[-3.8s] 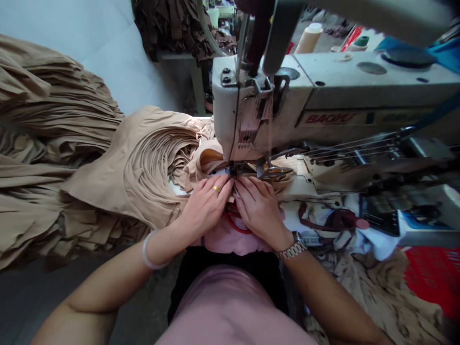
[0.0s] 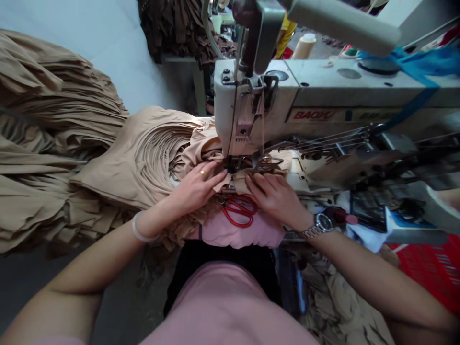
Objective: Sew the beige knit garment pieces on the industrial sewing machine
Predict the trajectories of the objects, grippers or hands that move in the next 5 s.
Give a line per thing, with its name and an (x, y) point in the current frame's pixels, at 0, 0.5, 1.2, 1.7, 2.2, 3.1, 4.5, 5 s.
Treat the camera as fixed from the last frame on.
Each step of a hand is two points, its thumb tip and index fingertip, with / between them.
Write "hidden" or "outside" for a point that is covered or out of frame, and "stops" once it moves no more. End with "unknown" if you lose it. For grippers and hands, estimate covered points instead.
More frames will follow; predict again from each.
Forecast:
beige knit garment piece: (205, 153) (205, 154) (201, 148) (202, 145) (201, 146) (200, 148) (206, 144) hidden
beige knit garment piece: hidden hidden hidden hidden hidden hidden (186, 115) (202, 125)
left hand: (216, 179)/(225, 170) (221, 196)/(232, 182) (224, 192)/(232, 178) (224, 191)/(230, 178) (223, 191)/(231, 177) (226, 189)/(230, 182) (183, 108)/(176, 113) (175, 142)/(186, 143)
right hand: (256, 191)/(245, 180) (255, 190)/(246, 177) (244, 196)/(238, 181) (238, 198)/(231, 182) (238, 194)/(233, 178) (237, 190)/(231, 181) unknown

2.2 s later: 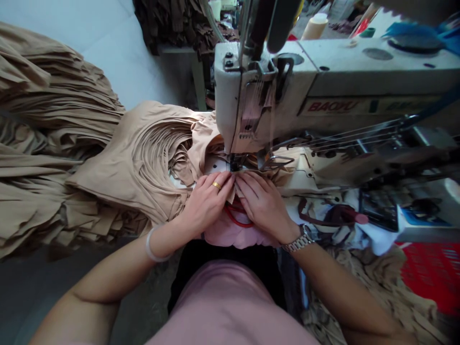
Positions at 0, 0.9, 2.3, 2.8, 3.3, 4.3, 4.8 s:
beige knit garment piece: hidden hidden (185, 112) (203, 122) (199, 147) (203, 155) (203, 153)
left hand: (225, 191)/(234, 176) (228, 190)/(233, 182) (182, 104)/(174, 110) (174, 141)/(186, 141) (158, 140)/(154, 149) (224, 194)/(229, 190) (227, 196)/(236, 186)

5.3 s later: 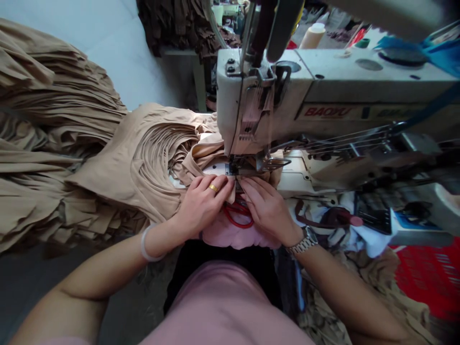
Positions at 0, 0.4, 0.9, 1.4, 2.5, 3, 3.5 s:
left hand: (224, 195)/(233, 181) (226, 192)/(233, 181) (225, 193)/(233, 180) (224, 187)/(231, 175) (231, 184)/(233, 175) (223, 182)/(231, 173) (224, 184)/(232, 174)
right hand: (246, 197)/(238, 183) (242, 198)/(232, 182) (238, 197)/(232, 182) (236, 189)/(233, 174) (240, 181)/(232, 174) (239, 174)/(235, 171) (241, 183)/(231, 174)

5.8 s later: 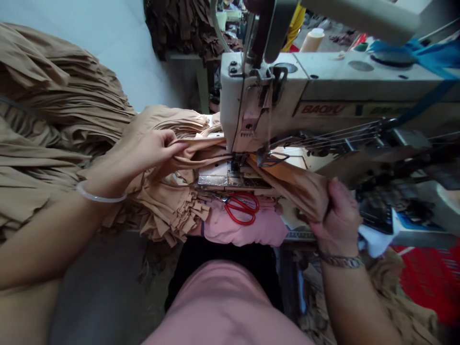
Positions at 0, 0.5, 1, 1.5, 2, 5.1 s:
beige knit garment piece: (205, 153) (198, 146) (203, 153) (201, 153) (201, 154) hidden
left hand: (187, 145)/(176, 151) (148, 133)/(144, 141) (222, 187)/(231, 181) (226, 187)/(234, 177) (226, 187)/(235, 176) (166, 144)/(176, 139)
right hand: (330, 181)/(325, 185) (330, 184)/(317, 184) (258, 190)/(247, 178) (244, 190)/(238, 175) (238, 193)/(235, 177) unknown

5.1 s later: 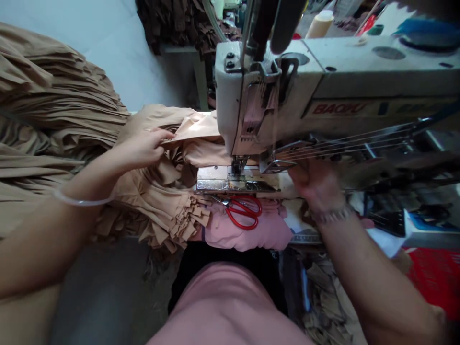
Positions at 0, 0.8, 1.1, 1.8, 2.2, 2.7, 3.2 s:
beige knit garment piece: (200, 129) (209, 151) stops
left hand: (162, 147)/(173, 140) (220, 190)/(232, 182) (221, 200)/(232, 190) (229, 195)/(237, 182) (230, 194)/(237, 181) (227, 191)/(235, 178) (228, 193)/(236, 185)

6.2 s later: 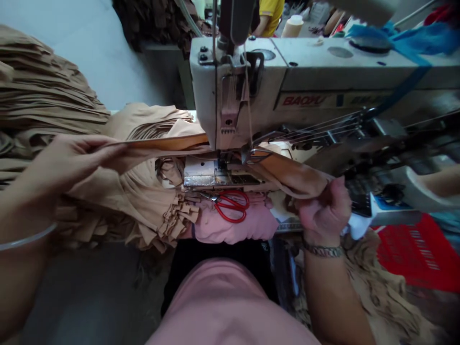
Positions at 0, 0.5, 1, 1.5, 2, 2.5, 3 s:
left hand: (129, 145)/(125, 149) (209, 189)/(218, 174) (214, 188)/(219, 181) (214, 194)/(221, 180) (212, 190)/(220, 176) (212, 190)/(221, 176) (213, 184)/(222, 174)
right hand: (338, 178)/(323, 183) (242, 189)/(235, 171) (234, 194)/(231, 176) (243, 190)/(232, 177) (227, 193)/(222, 176) (228, 193)/(223, 177) (227, 187)/(222, 173)

